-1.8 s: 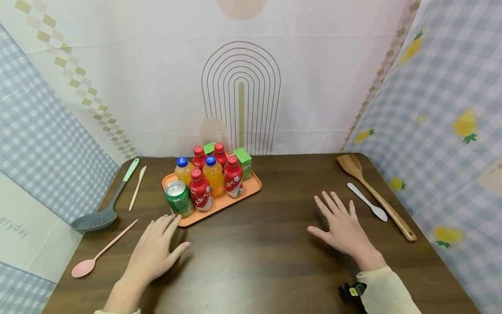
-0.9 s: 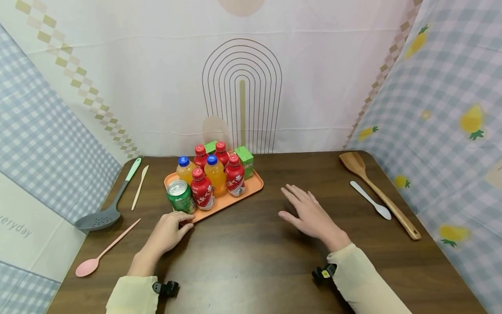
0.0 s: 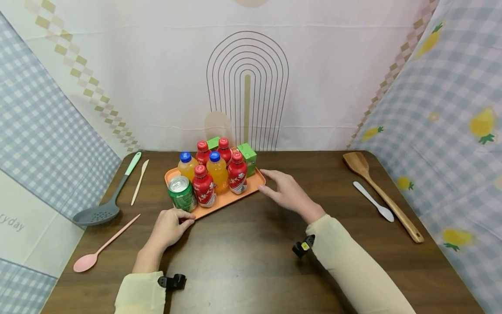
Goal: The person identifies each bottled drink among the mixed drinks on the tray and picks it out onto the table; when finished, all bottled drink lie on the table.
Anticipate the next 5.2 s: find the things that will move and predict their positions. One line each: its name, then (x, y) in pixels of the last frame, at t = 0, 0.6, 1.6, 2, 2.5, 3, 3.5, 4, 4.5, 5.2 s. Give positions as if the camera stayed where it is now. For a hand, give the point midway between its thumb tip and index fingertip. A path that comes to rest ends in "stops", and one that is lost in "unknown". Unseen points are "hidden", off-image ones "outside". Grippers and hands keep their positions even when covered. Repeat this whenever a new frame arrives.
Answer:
red bottle with red cap: (238, 174) (237, 174) (239, 176) (239, 176) (253, 172) (295, 168) (319, 172) (324, 174) stops
right hand: (261, 179) (235, 157) (238, 158) (238, 159) (254, 154) (300, 151) (326, 155) (331, 158) stops

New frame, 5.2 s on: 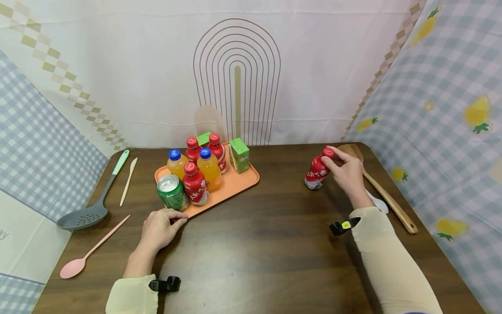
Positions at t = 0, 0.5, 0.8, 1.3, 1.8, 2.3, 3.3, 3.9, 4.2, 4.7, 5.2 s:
orange soda bottle with blue cap: (209, 170) (209, 170) (209, 170) (209, 170) (209, 170) (209, 170) (209, 172) (210, 173) (215, 176) (236, 173) (264, 174)
right hand: (326, 152) (317, 154) (317, 154) (317, 154) (318, 147) (275, 143) (202, 154) (204, 155) (210, 156) (235, 153) (265, 155)

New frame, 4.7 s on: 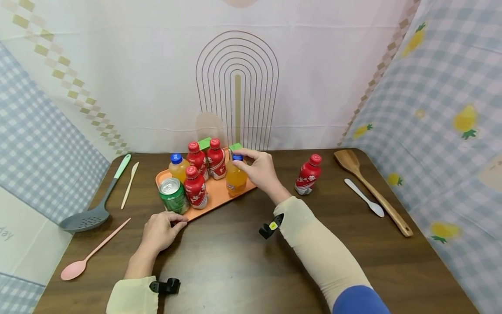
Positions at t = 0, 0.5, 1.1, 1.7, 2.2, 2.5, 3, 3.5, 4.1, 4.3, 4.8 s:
orange soda bottle with blue cap: (236, 176) (263, 178) (280, 178) (285, 178) stops
right hand: (235, 157) (264, 159) (284, 159) (288, 159) (291, 160) stops

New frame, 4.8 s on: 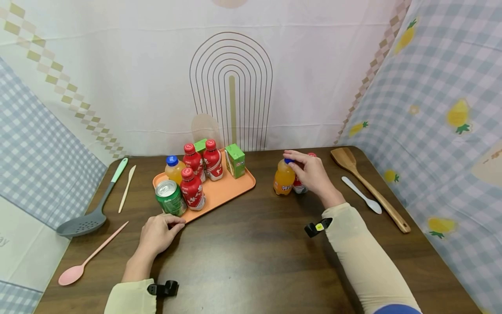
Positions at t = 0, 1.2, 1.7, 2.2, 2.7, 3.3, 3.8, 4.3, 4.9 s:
red bottle with red cap: (192, 190) (192, 190) (192, 190) (192, 190) (192, 190) (192, 190) (193, 190) (201, 187) (265, 200)
right hand: (288, 160) (287, 158) (280, 153) (247, 160) (206, 170) (187, 171) (188, 173) (199, 169) (269, 180)

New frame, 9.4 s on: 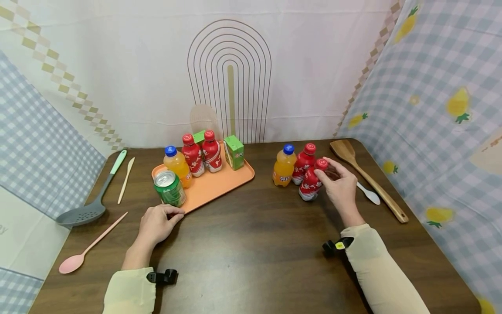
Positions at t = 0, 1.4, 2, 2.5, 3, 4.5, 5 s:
red bottle with red cap: (212, 152) (212, 152) (212, 152) (212, 152) (212, 151) (213, 169) (213, 173)
right hand: (321, 163) (258, 136) (212, 132) (204, 131) (205, 133) (206, 151) (206, 155)

